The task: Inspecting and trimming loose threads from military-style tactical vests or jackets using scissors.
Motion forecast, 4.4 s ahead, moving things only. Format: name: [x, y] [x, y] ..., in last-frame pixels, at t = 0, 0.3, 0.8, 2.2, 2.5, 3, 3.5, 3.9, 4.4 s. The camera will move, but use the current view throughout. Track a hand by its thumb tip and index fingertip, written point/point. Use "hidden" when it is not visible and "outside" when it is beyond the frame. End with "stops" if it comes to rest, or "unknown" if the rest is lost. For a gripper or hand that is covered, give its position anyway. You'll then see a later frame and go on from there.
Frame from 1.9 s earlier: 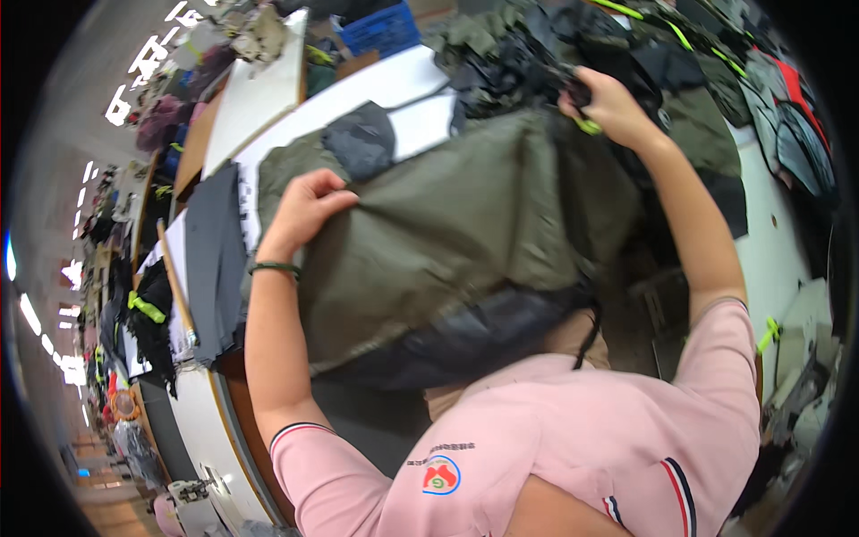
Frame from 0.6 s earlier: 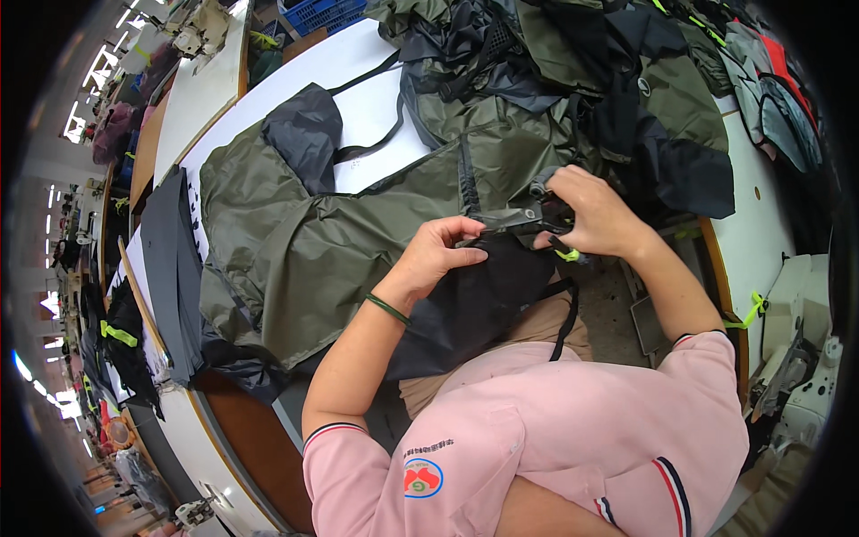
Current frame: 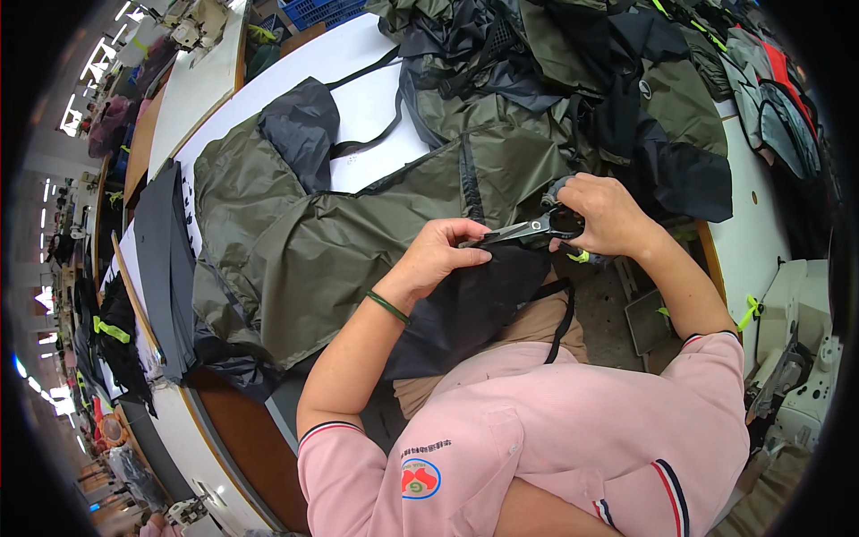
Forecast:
black scissors with neon ribbon: [540, 226] [543, 226] [541, 227] [542, 227] [538, 227] [557, 211] [541, 225] [466, 233] [668, 140]
olive and charcoal garment: [396, 255] [395, 251] [394, 251] [395, 252] [394, 254] [393, 259] [376, 265] [382, 245] [228, 189]
left hand: [488, 259]/[494, 241] [489, 260]/[497, 242] [489, 259]/[497, 242] [493, 260]/[501, 243] [492, 257]/[500, 240] [492, 256]/[500, 240] [328, 278]/[322, 259] [454, 265]/[456, 220] [147, 162]/[135, 158]
right hand: [560, 246]/[576, 211] [561, 245]/[581, 210] [563, 247]/[579, 211] [561, 243]/[581, 212] [560, 248]/[577, 219] [553, 247]/[572, 217] [533, 249]/[540, 218] [480, 249]/[482, 227] [658, 161]/[679, 152]

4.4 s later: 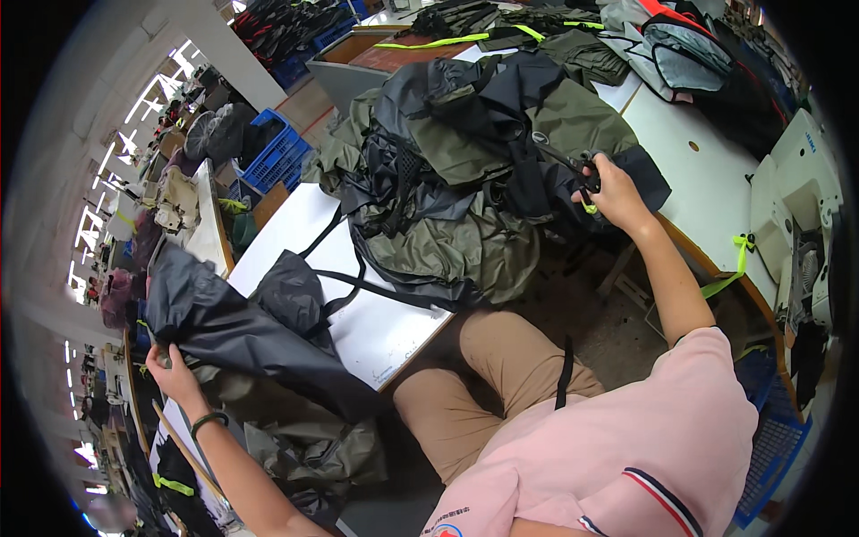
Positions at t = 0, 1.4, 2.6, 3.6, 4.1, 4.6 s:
black scissors with neon ribbon: [580, 170] [469, 241] [573, 259] [447, 369] [456, 369] [506, 343]
olive and charcoal garment: [255, 356] [293, 360] stops
olive and charcoal garment: [591, 141] [463, 372] [463, 401] [429, 435] [433, 433] [393, 401]
left hand: [181, 342]/[169, 338] [369, 404]/[379, 398] [374, 422]/[366, 409] [421, 411]/[414, 403] [428, 414]/[421, 405] [347, 354]/[344, 344]
right hand: [581, 195]/[594, 175] [486, 254]/[493, 230] [580, 277]/[579, 257] [476, 389]/[472, 343] [489, 383]/[489, 342] [508, 379]/[512, 345]

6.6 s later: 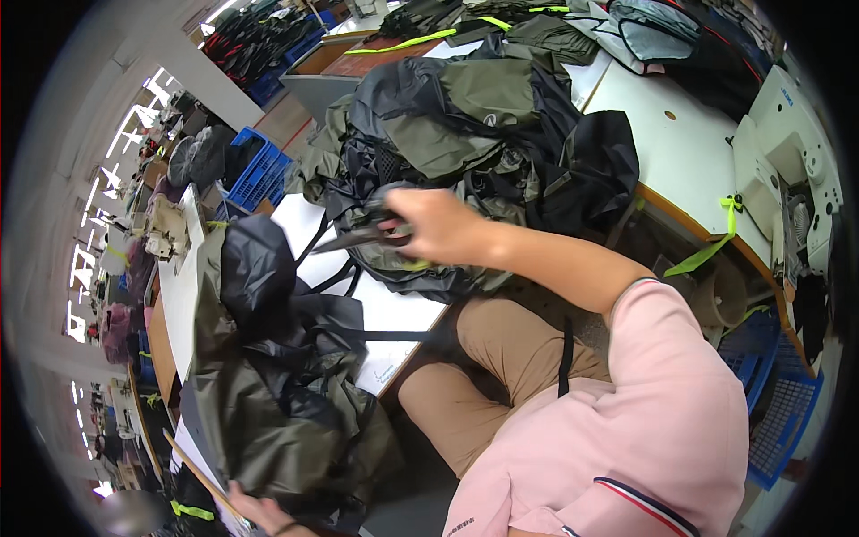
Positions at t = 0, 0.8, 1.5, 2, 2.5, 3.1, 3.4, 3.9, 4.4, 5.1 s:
black scissors with neon ribbon: [365, 236] [599, 50] outside [534, 140] [525, 22] [369, 308] [413, 338] [568, 231] [489, 317] [559, 125]
olive and charcoal garment: [275, 369] [258, 321] stops
olive and charcoal garment: [584, 168] [583, 142] [510, 6] [330, 172] [359, 362] [387, 413] [377, 411] [462, 344] [497, 389] [416, 428]
olive and charcoal garment: hidden hidden hidden [535, 106] [529, 43] [513, 89] stops
left hand: [231, 478]/[232, 472] [552, 266]/[539, 236] [346, 70]/[350, 64] [154, 223]/[164, 199] [225, 412]/[215, 376] [370, 442]/[345, 424] [520, 399]/[495, 355] [435, 364]/[425, 359] [484, 357]/[476, 345] [358, 403]/[347, 396]
right hand: [401, 234]/[402, 210] [589, 55]/[592, 52] outside [535, 143]/[544, 134] [520, 23]/[531, 18] [377, 370]/[335, 333] [429, 354]/[413, 336] [555, 270]/[555, 248] [508, 307]/[485, 287] [553, 202]/[546, 159]

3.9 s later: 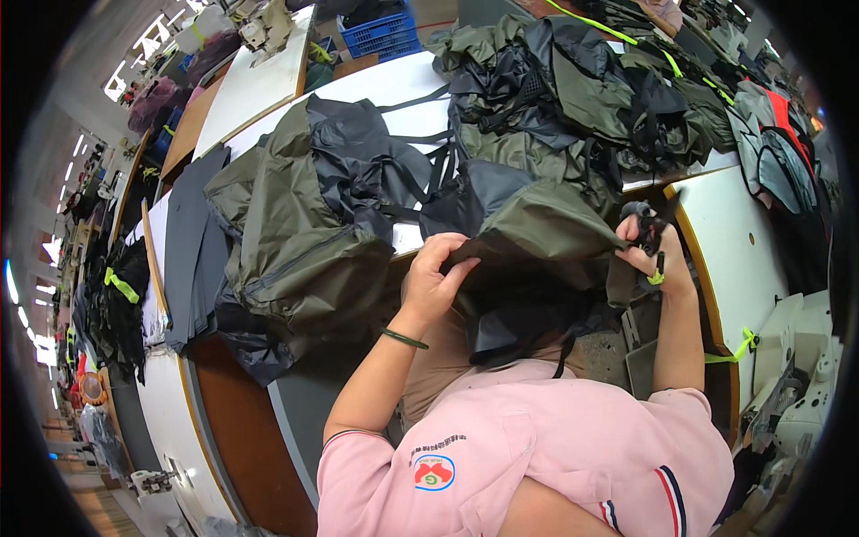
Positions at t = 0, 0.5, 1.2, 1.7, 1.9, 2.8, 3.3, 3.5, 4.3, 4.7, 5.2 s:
black scissors with neon ribbon: [652, 231] [560, 246] [713, 147] [576, 210] [570, 210] [550, 223] [540, 223] [565, 217] [447, 99] [531, 54] [636, 114]
olive and charcoal garment: [530, 248] [535, 308] [518, 268] [463, 292] [466, 294] [409, 220] [412, 225] [414, 225] [393, 216] [331, 113] [295, 215]
left hand: [473, 261]/[468, 250] [529, 278]/[528, 264] [415, 231]/[409, 218] [376, 288]/[378, 275] [382, 289]/[385, 280] [508, 241]/[515, 221] [498, 244]/[494, 226] [439, 272]/[440, 231] [428, 219]/[382, 140] [192, 116]/[163, 110] [288, 206]/[308, 186]
right hand: [623, 253]/[635, 236] [579, 249]/[576, 218] [679, 189]/[689, 161] [567, 239]/[571, 220] [565, 240]/[569, 219] [546, 237]/[553, 222] [540, 230]/[539, 216] [568, 229]/[569, 210] [453, 127]/[462, 101] [527, 70]/[544, 57] [631, 124]/[638, 119]

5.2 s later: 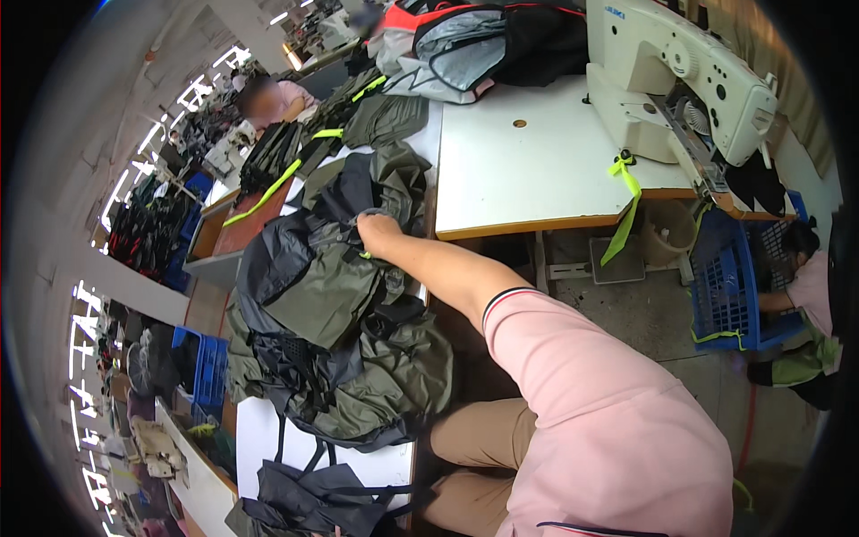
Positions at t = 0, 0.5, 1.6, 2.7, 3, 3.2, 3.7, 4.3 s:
black scissors with neon ribbon: [362, 226] [299, 136] [466, 365] [389, 459] outside [372, 487] [397, 394] [429, 408]
olive and charcoal garment: [365, 188] [329, 200] [393, 508] [472, 512] [480, 527] [474, 518] [485, 525] [476, 524]
left hand: outside/[319, 521] [303, 497]/[287, 491] outside outside outside [480, 524]/[466, 524] outside [340, 531]/[325, 533]
right hand: [370, 236]/[368, 224] [290, 167]/[291, 150] [515, 383]/[484, 378] [406, 456]/[396, 448] [398, 523]/[384, 528] [380, 484]/[357, 489] [405, 401]/[381, 393] [465, 435]/[447, 410]

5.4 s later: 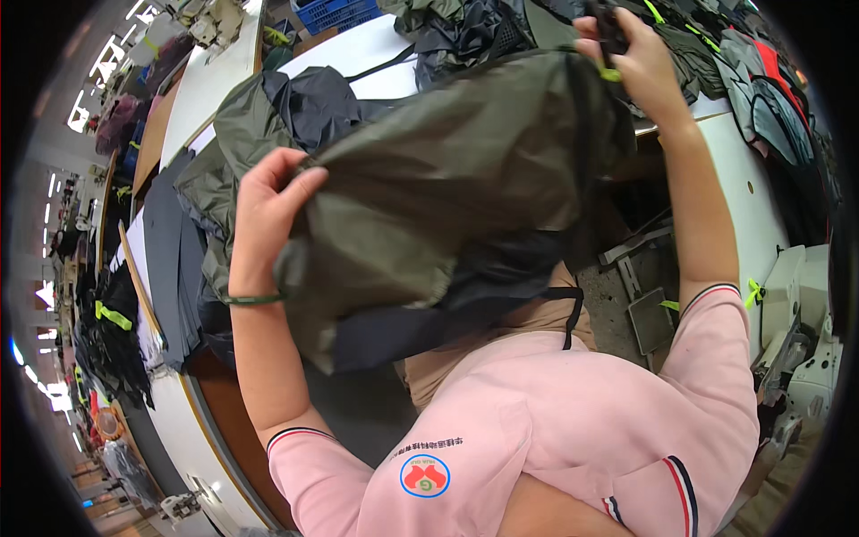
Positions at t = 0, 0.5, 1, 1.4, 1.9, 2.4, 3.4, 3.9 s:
black scissors with neon ribbon: [607, 30] [556, 206] [553, 212] [564, 198] [582, 208] [579, 218] [600, 78] [533, 55]
olive and charcoal garment: [443, 201] [429, 202] [423, 212] [429, 207] [426, 231] [428, 238] [298, 185] [316, 188]
olive and charcoal garment: [595, 51] [595, 51] [595, 51] [595, 51] [595, 51] [595, 51] [615, 34] [617, 24]
left hand: [324, 178]/[313, 168] [418, 289]/[412, 262] [423, 279]/[405, 248] [530, 233]/[531, 210] [525, 236]/[528, 218] [529, 244]/[533, 230] [189, 103]/[154, 107] [314, 146]/[296, 127]
right hand: [584, 40]/[590, 29] [565, 217]/[552, 193] [554, 205]/[547, 182] [547, 218]/[555, 204] [598, 239]/[610, 194] [599, 239]/[614, 205] [591, 88]/[607, 76] [551, 57]/[565, 51]

